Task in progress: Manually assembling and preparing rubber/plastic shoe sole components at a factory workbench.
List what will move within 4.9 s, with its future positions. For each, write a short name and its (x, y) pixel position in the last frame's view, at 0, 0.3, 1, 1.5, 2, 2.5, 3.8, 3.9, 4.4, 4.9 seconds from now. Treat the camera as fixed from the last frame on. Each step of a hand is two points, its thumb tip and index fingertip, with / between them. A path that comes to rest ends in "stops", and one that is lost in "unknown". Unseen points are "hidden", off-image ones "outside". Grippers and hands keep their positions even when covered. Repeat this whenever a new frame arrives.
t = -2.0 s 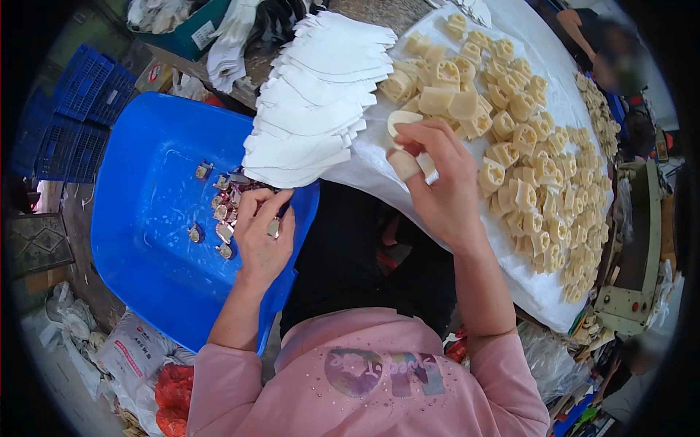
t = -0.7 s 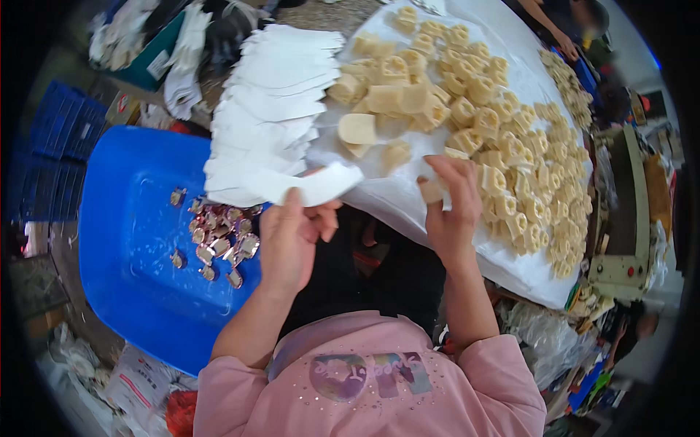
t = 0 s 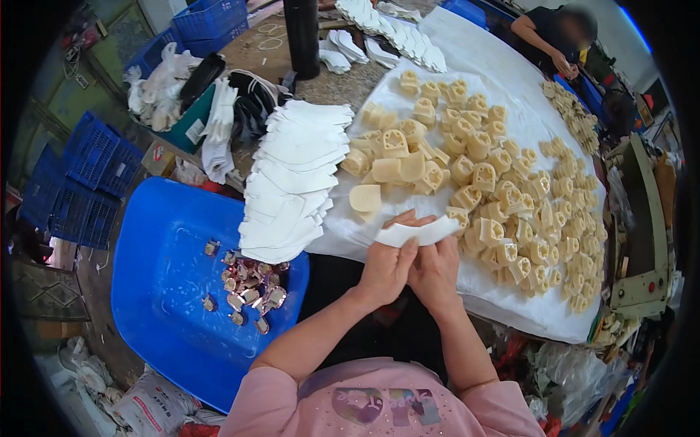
beige plastic heel block: (427, 247) (424, 249) (448, 264) (418, 290) (414, 286) (411, 274) (413, 297) (414, 299) (405, 285) (417, 288)
white-backed metallic pink wrap strip: (417, 233) (413, 223) (368, 247) (393, 267) (395, 272) (397, 270) (404, 296) (405, 296) (417, 271) (416, 280)
left hand: (416, 239)/(426, 221) (415, 234)/(423, 213) (368, 250)/(383, 234) (385, 274)/(408, 257) (392, 280)/(408, 265) (386, 274)/(391, 270) (409, 296)/(404, 296) (409, 296)/(404, 296) (393, 291)/(397, 291) (406, 299)/(412, 294)
right hand: (409, 251)/(413, 229) (422, 259)/(426, 243) (451, 278)/(453, 257) (419, 287)/(434, 282) (415, 287)/(429, 277) (424, 290)/(422, 278) (415, 310)/(413, 302) (414, 307)/(415, 298) (429, 288)/(422, 279) (434, 291)/(423, 280)

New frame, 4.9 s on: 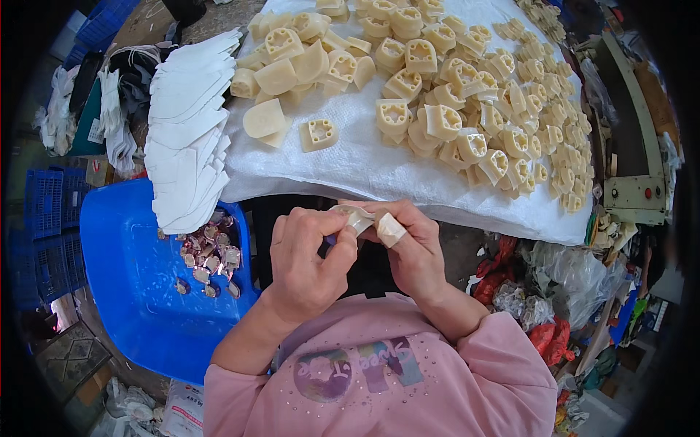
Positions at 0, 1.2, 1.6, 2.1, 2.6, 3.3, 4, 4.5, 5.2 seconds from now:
beige plastic heel block: (357, 220) (354, 222) (356, 224) (357, 222) (342, 229) (345, 232) (330, 212) (347, 225) (339, 211)
white-backed metallic pink wrap strip: (350, 210) (341, 209) (341, 217) (351, 214) (336, 212) (339, 218) (315, 206) (333, 218) (343, 219)
left hand: (346, 236)/(348, 231) (343, 221)/(335, 210) (350, 225)/(341, 216) (353, 240)/(351, 235) (331, 229)/(339, 187) (325, 228)/(325, 179) (278, 209)/(309, 154) (337, 238)/(317, 171) (358, 235)/(327, 179)
right hand: (381, 219)/(363, 207) (364, 210)/(354, 199) (356, 217)/(359, 205) (361, 226)/(351, 180) (345, 239)/(341, 203) (345, 226)/(320, 212) (364, 191)/(342, 174) (349, 209)/(353, 213) (354, 212)/(349, 197)

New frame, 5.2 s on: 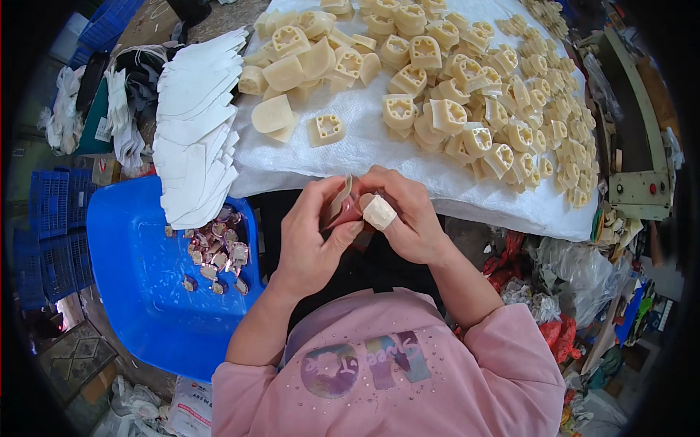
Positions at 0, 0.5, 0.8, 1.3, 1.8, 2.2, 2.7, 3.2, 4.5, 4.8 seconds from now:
beige plastic heel block: (343, 203) (350, 213) (356, 216) (346, 209) (340, 209) (327, 204) (256, 222) hidden hidden hidden
beige plastic heel block: (326, 129) (326, 129) (326, 129) (326, 129) (326, 129) (326, 129) hidden hidden (344, 137) (350, 168)
white-backed metallic pink wrap strip: (348, 211) (346, 229) (358, 234) (343, 189) (341, 188) (333, 196) (255, 215) hidden hidden hidden
white-backed metallic pink wrap strip: hidden hidden hidden hidden hidden hidden hidden (199, 126) (264, 189) (280, 190)
left hand: (362, 226)/(332, 173) (357, 227)/(346, 191) (373, 224)/(346, 196) (363, 207)/(331, 194) (359, 208)/(326, 197) (338, 218)/(330, 210) (252, 231)/(247, 222) (206, 204)/(192, 185) (258, 191)/(270, 169) (261, 194)/(285, 173)
right hand: (358, 204)/(353, 189) (360, 189)/(360, 194) (370, 190)/(356, 192) (360, 186)/(342, 184) (352, 198)/(339, 183) (338, 216)/(329, 187) (281, 190)/(267, 161) (252, 116)/(233, 113) (362, 164)/(339, 135) (363, 183)/(357, 150)

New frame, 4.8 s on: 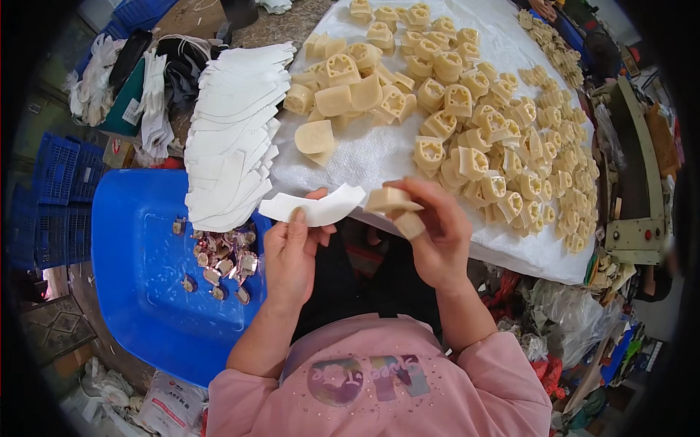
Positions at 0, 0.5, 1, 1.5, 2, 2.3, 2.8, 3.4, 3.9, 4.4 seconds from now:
beige plastic heel block: (390, 201) (369, 242) (367, 230) (359, 228) (350, 236) (351, 259) (345, 227) (372, 247) (371, 240) (374, 255)
white-backed metallic pink wrap strip: (314, 209) (340, 220) (341, 222) (343, 225) (336, 227) (335, 245) (365, 207) (382, 233) (367, 230) (381, 260)
left hand: (296, 210)/(320, 194) (333, 230)/(360, 214) (345, 236)/(357, 214) (339, 227)/(346, 218) (329, 234)/(331, 214) (342, 244)/(334, 246) (329, 237)/(332, 238) (362, 257)/(363, 258) (353, 249)/(356, 249) (368, 260)/(366, 258)
right hand: (396, 215)/(399, 185) (380, 238)/(382, 231) (375, 232)/(379, 220) (386, 251)/(374, 242) (371, 245)/(359, 237) (374, 262)/(356, 257) (358, 260)/(357, 241) (407, 237)/(390, 228) (393, 236)/(374, 228) (369, 243)/(361, 216)

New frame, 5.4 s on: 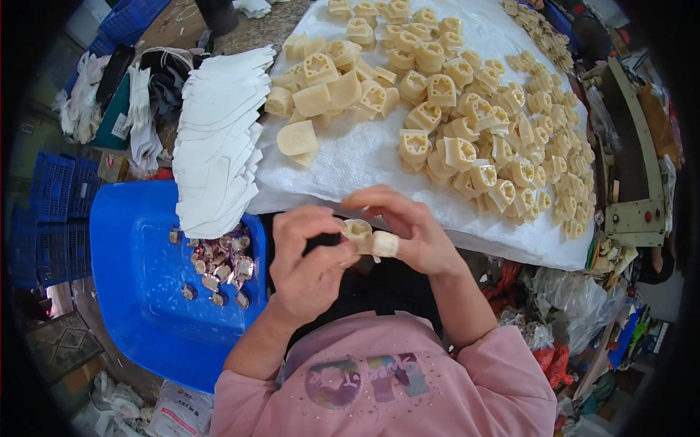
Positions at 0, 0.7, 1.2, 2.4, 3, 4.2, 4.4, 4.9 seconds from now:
beige plastic heel block: (357, 234) (348, 244) (358, 256) (352, 246) (345, 229) (359, 235) (352, 233) (346, 233)
white-backed metallic pink wrap strip: (352, 223) (340, 227) (351, 245) (340, 238) (342, 220) (362, 215) (355, 213) (359, 231)
left hand: (356, 251)/(349, 247) (335, 242)/(334, 198) (343, 248)/(340, 201) (353, 252)/(346, 202) (378, 270)/(327, 187) (377, 235)/(350, 222) (372, 231)/(345, 218) (366, 243)/(348, 223)
right hand: (372, 241)/(357, 205) (352, 255)/(347, 214) (345, 240)/(333, 234) (352, 231)/(344, 233) (350, 231)/(360, 222) (367, 216)/(352, 211) (377, 212)/(355, 209) (370, 236)/(348, 205)

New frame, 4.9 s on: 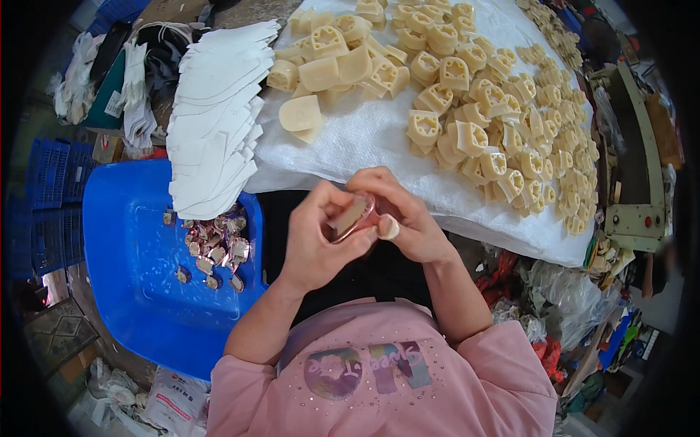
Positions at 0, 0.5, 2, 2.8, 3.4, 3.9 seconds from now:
beige plastic heel block: (351, 216) (322, 218) hidden hidden hidden hidden
beige plastic heel block: (300, 113) (300, 113) hidden (327, 114) (358, 137) (383, 157)
beige plastic heel block: (307, 133) (307, 133) hidden hidden (335, 138) (337, 140)
white-backed metallic pink wrap strip: (364, 214) (319, 209) hidden hidden hidden hidden
white-backed metallic pink wrap strip: hidden hidden (214, 164) (242, 178) (332, 195) (315, 168)
left hand: (371, 227)/(353, 205) (311, 236)/(305, 226) (282, 218)/(262, 174) (232, 181)/(269, 167) (333, 196)/(347, 169) (315, 171)/(327, 164)
right hand: (377, 220)/(354, 186) (317, 229)/(325, 202) (288, 116)/(280, 100) (347, 142)/(346, 128) (367, 161)/(348, 138) (389, 166)/(392, 152)

